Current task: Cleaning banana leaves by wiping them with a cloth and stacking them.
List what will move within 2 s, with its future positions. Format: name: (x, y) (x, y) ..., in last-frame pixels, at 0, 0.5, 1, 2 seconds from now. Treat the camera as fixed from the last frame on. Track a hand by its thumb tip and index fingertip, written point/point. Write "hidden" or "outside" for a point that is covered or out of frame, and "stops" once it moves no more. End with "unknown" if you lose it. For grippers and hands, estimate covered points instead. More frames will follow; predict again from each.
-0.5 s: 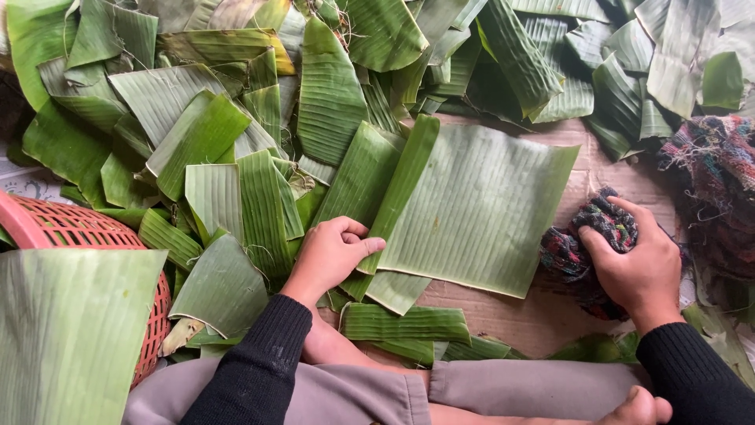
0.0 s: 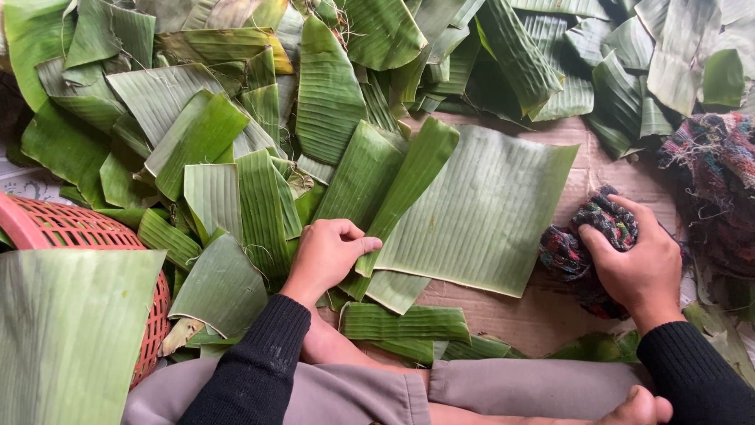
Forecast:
left hand: (374, 244)/(363, 252) (363, 231)/(355, 249) (361, 234)/(352, 250) (362, 242)/(357, 243)

